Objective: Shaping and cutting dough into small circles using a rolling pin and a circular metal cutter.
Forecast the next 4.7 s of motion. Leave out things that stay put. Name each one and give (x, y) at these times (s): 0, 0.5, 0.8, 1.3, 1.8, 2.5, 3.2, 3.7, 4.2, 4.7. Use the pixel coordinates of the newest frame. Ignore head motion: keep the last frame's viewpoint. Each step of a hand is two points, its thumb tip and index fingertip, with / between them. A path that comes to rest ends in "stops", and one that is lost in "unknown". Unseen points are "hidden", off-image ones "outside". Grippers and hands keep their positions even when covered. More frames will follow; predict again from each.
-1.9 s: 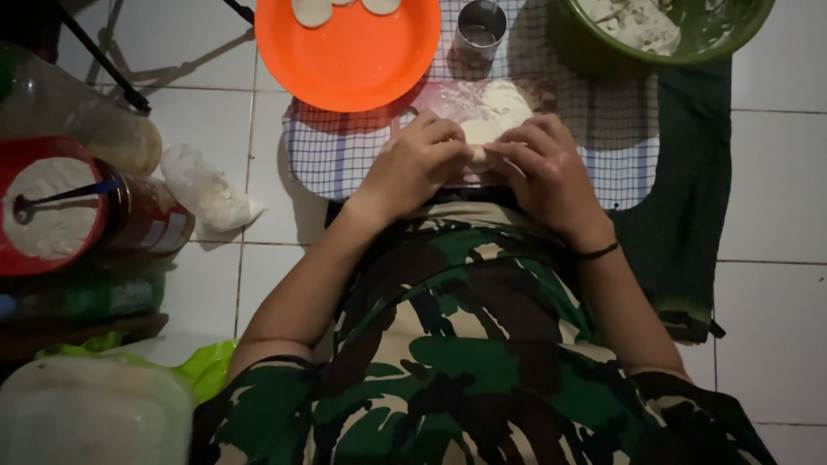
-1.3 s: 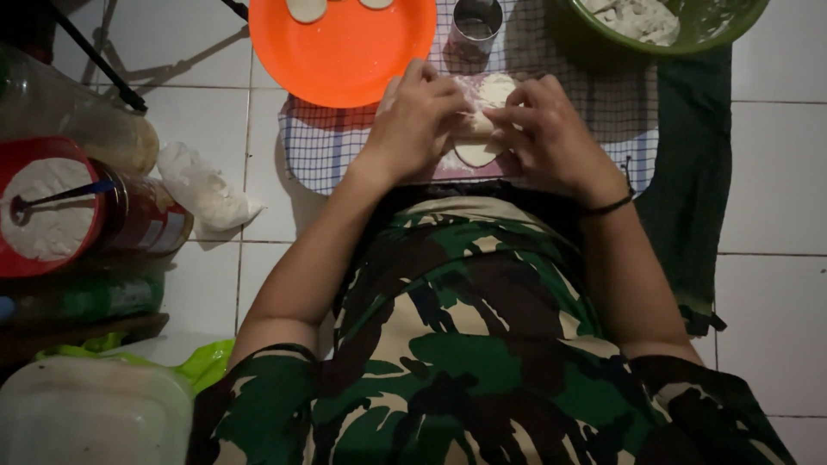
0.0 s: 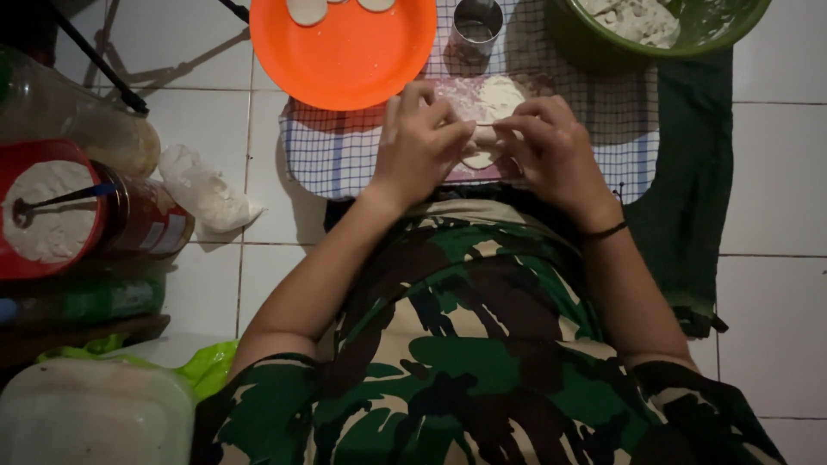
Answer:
wooden rolling pin: (482, 134) (481, 129) (478, 130) (482, 143) (483, 152) (482, 151) (480, 149) (478, 145) (482, 135) (488, 123)
left hand: (477, 143)/(462, 135) (468, 136)/(468, 112) (473, 138)/(465, 125) (465, 152)/(465, 129) (477, 156)/(463, 146) (470, 155)/(468, 146) (463, 151)/(455, 138) (466, 144)/(458, 135) (463, 127)/(452, 125) (469, 137)/(472, 113)
right hand: (502, 141)/(500, 127) (503, 143)/(492, 114) (495, 138)/(484, 116) (508, 160)/(493, 124) (503, 166)/(495, 144) (510, 161)/(493, 146) (494, 163)/(487, 136) (486, 162)/(480, 130) (505, 154)/(497, 125) (528, 140)/(508, 111)

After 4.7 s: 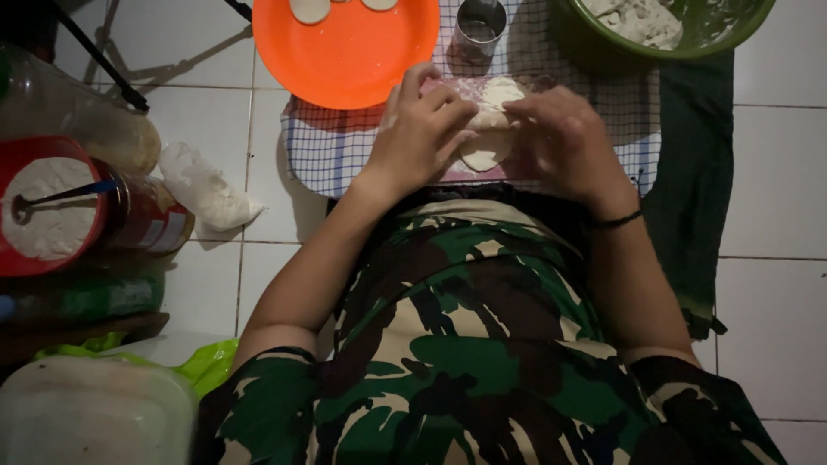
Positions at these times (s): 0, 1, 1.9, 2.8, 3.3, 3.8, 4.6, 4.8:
wooden rolling pin: (488, 120) (487, 96) (453, 54) (447, 56) (454, 52) (454, 58) stops
left hand: (469, 134)/(473, 110) (469, 108)/(474, 83) (420, 100)/(419, 77) (416, 100)/(412, 74) (420, 101)/(416, 77) (421, 101)/(417, 77) (422, 102)/(420, 76) (424, 102)/(425, 75)
right hand: (529, 137)/(509, 108) (526, 95)/(526, 82) (526, 105)/(522, 98) (497, 158)/(483, 131) (510, 159)/(495, 137) (502, 161)/(489, 141) (481, 169)/(467, 151) (511, 133)/(504, 122)

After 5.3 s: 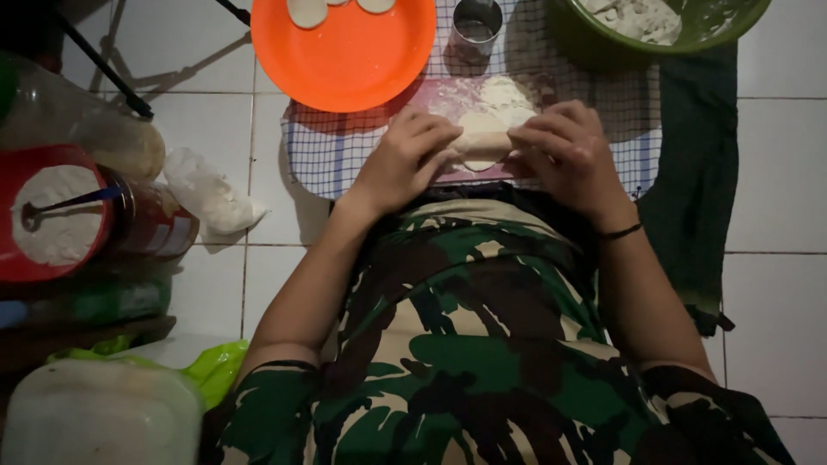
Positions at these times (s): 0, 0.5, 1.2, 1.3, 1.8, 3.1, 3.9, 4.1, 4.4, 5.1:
wooden rolling pin: (483, 142) (477, 158) (480, 140) (478, 138) (477, 117) (474, 156) (490, 144) (552, 80) (562, 82) (568, 78)
left hand: (453, 152)/(460, 134) (453, 165)/(457, 157) (465, 146)/(455, 137) (463, 141)/(452, 135) (471, 131)/(469, 123) (458, 159)/(455, 149) (436, 107)/(437, 97) (445, 119)/(447, 109) (474, 125)/(469, 120) (483, 123)/(478, 115)
right hand: (520, 142)/(512, 137) (508, 157)/(503, 153) (511, 147)/(501, 131) (508, 140)/(501, 130) (502, 170)/(480, 113) (493, 153)/(502, 161) (518, 154)/(519, 138) (564, 106)/(578, 97) (574, 114)/(592, 108) (583, 112)/(597, 87)

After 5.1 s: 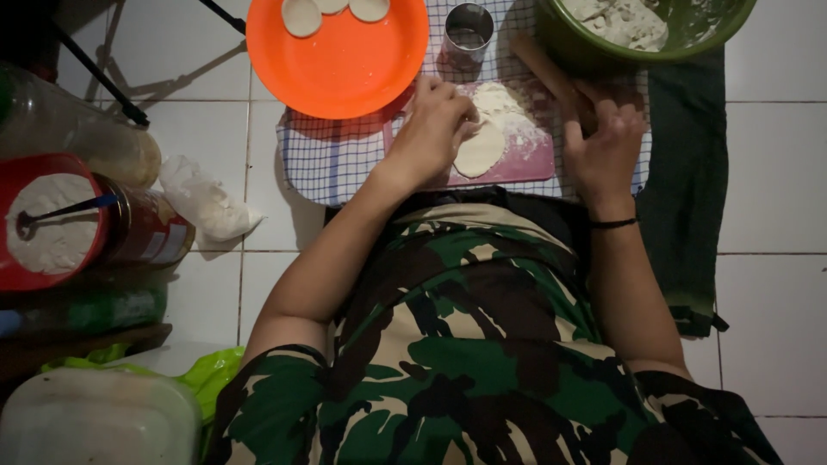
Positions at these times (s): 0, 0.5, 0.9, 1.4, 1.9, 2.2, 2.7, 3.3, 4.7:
flattened piece of dough: (479, 146) (483, 137) (477, 107) (465, 140) stops
left hand: (477, 129)/(471, 121) (482, 125)/(493, 113) (457, 109)/(461, 65) (454, 126)/(439, 133) (458, 123)/(440, 127) (461, 122)/(444, 133) (449, 123)/(434, 130) (436, 126)/(438, 107) (432, 125)/(434, 110)
right hand: (573, 118)/(586, 94) (521, 145)/(523, 102) (500, 108)/(501, 93) (506, 98)/(499, 85) (511, 118)/(500, 105) (502, 115)/(499, 102) (517, 102)/(510, 92) (482, 112)/(497, 104) (484, 155)/(481, 140)

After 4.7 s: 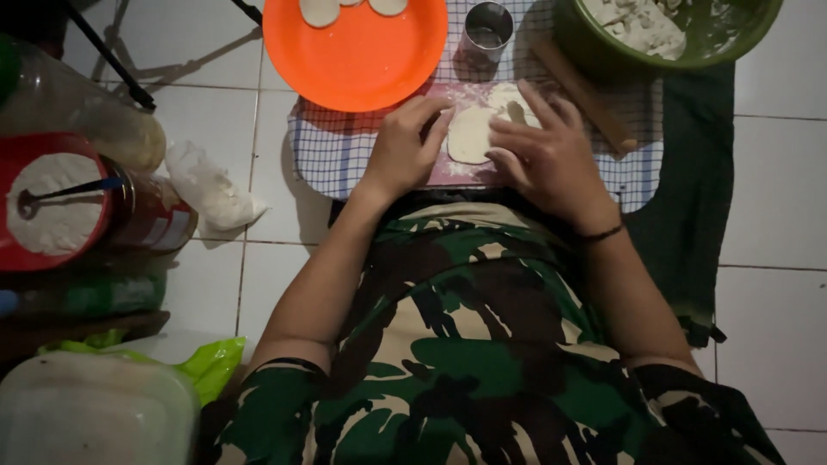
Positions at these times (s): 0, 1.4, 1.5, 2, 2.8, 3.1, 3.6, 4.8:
wooden rolling pin: (583, 97) (533, 98) (530, 97) (519, 110) (489, 138) (485, 130) (483, 121) (484, 138)
left hand: (447, 121)/(450, 106) (199, 205)/(155, 172) (214, 195)/(174, 160) (341, 141)/(313, 100) (469, 142)/(458, 137) (466, 123)/(463, 110) (461, 101)/(461, 97) (457, 149)/(458, 136)
right hand: (496, 154)/(494, 139) (561, 135)/(558, 98) (561, 135)/(557, 98) (547, 149)/(545, 108) (502, 147)/(509, 131) (511, 132)/(510, 125) (504, 109)/(507, 106) (504, 156)/(508, 148)

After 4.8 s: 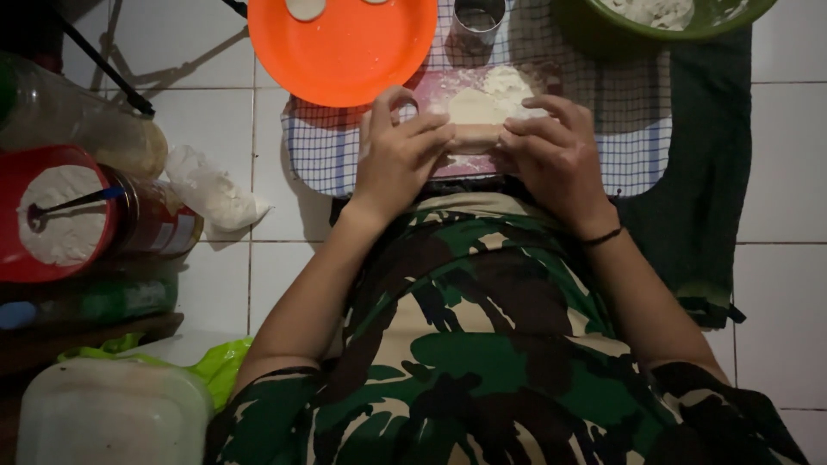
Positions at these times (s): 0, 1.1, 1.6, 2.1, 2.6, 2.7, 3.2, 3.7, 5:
wooden rolling pin: (476, 134) (519, 101) (570, 69) (573, 67) stops
flattened piece of dough: (474, 115) (474, 115) (474, 115) (480, 131) (470, 122) (470, 127) (474, 132) (472, 141) (472, 141)
round metal cutter: (477, 19) (477, 19) (477, 19) (477, 19) (477, 19) (477, 19) (473, 22) (486, 113) (478, 123)
left hand: (451, 146)/(451, 133) (418, 95)/(414, 79) (468, 116)/(456, 97) (473, 115)/(474, 106) (464, 110)/(458, 85) (461, 123)/(452, 93) (465, 116)/(466, 83) (443, 123)/(450, 97) (456, 112)/(459, 94)
right hand: (499, 150)/(503, 142) (549, 125)/(546, 104) (589, 106)/(594, 76) (587, 105)/(588, 80) (547, 90)/(544, 52) (518, 75)/(518, 36) (460, 46)/outside (485, 137)/(482, 73) (490, 134)/(483, 79)

